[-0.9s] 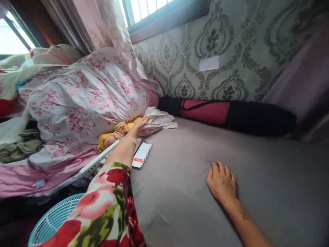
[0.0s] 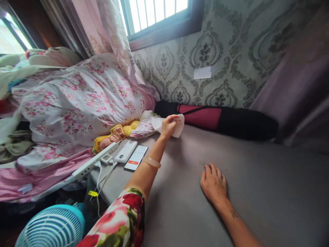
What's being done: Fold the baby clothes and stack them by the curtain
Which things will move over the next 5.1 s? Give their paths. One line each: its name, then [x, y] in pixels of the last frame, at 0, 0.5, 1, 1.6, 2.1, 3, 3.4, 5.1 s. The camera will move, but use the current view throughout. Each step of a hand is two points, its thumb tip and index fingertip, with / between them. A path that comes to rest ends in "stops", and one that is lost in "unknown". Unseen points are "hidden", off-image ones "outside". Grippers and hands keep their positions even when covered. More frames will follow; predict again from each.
white long-sleeved baby shirt: [171, 126] [185, 146] [204, 153] [227, 163] [258, 170] [207, 185] [208, 187] [221, 153]
left hand: [175, 122]/[178, 117] [209, 167]/[217, 169] [212, 164]/[210, 161] [215, 172]/[212, 155] [199, 145]/[204, 143] [186, 160]/[185, 160] [197, 164]/[195, 162] [193, 120]/[191, 120]
right hand: [205, 172]/[206, 167] [210, 165]/[216, 156] [237, 162]/[236, 160] [254, 157]/[253, 161] [306, 162]/[304, 163] [251, 195]/[247, 192] [230, 174]/[226, 173] [293, 157]/[283, 150]

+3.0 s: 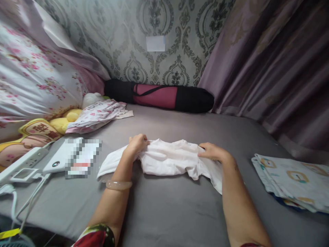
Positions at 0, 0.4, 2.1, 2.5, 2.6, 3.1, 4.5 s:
white long-sleeved baby shirt: [169, 158] [169, 159] [173, 128] [180, 149] [182, 134] [177, 114] [187, 107]
left hand: [149, 142]/[148, 142] [159, 143]/[158, 142] [138, 97]/[139, 97] [134, 90]/[135, 92] [137, 80]/[140, 86] [159, 72]/[157, 77] [155, 68]/[158, 70]
right hand: [198, 154]/[196, 153] [185, 143]/[183, 143] [221, 120]/[216, 117] [252, 105]/[242, 105] [253, 96]/[243, 96] [245, 88]/[238, 88] [236, 79]/[236, 77]

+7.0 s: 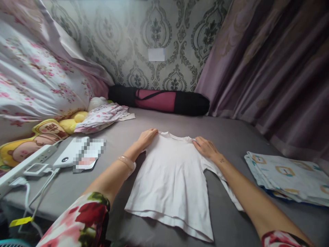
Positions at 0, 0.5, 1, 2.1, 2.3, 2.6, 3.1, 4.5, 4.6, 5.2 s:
white long-sleeved baby shirt: [172, 178] [170, 163] [170, 158] [169, 156] [173, 156] [171, 155] [169, 154] [174, 154] stops
left hand: [157, 133]/[158, 135] [157, 126]/[157, 128] [159, 124]/[159, 126] [165, 126]/[167, 125] [179, 133]/[180, 130] [187, 139]/[189, 138] [194, 145]/[191, 137] [199, 140]/[198, 135] stops
right hand: [194, 142]/[195, 143] [190, 133]/[191, 135] [190, 130]/[190, 131] [187, 128]/[187, 125] [203, 131]/[201, 132] [214, 153]/[215, 153] [224, 149]/[216, 144] [238, 146]/[234, 144] [239, 150]/[234, 147] [207, 141]/[206, 136]

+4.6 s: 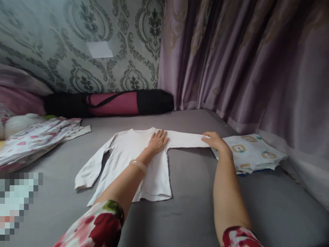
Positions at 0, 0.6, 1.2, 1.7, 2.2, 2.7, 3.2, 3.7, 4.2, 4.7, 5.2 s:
left hand: [168, 139]/[167, 133] [169, 141]/[166, 133] [169, 140]/[166, 133] [169, 140]/[166, 133] [145, 154]/[148, 143] [133, 162]/[136, 157] [157, 142]/[162, 137] [168, 143]/[166, 133] [170, 148]/[168, 133] [168, 145]/[167, 128] [130, 132]/[132, 135]
right hand: [203, 139]/[200, 137] [174, 138]/[173, 133] [174, 142]/[178, 136] [189, 145]/[191, 139] [188, 145]/[191, 139] [190, 144]/[192, 138] [204, 143]/[200, 141] [201, 132]/[204, 131] [183, 116]/[184, 117] [166, 117]/[166, 118] [146, 125]/[147, 124]

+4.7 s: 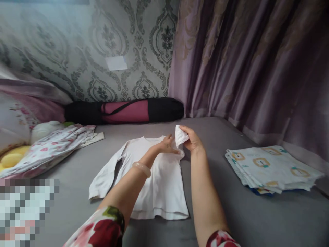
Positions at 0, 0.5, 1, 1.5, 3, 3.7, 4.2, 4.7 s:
white long-sleeved baby shirt: [154, 176] [148, 177] [147, 177] [149, 176] [150, 175] [146, 176] stops
left hand: [180, 155]/[178, 137] [142, 141]/[143, 143] [144, 141]/[145, 142] [142, 145]/[144, 140] [137, 150]/[142, 146] [149, 152]/[149, 145] [151, 151]/[145, 144] [143, 150]/[141, 144]
right hand: [179, 126]/[179, 127] [158, 134]/[160, 132] [148, 141]/[147, 142] [177, 136]/[175, 136] [165, 145]/[173, 139] [151, 152]/[152, 144] [161, 149]/[166, 141] [170, 147]/[176, 140]

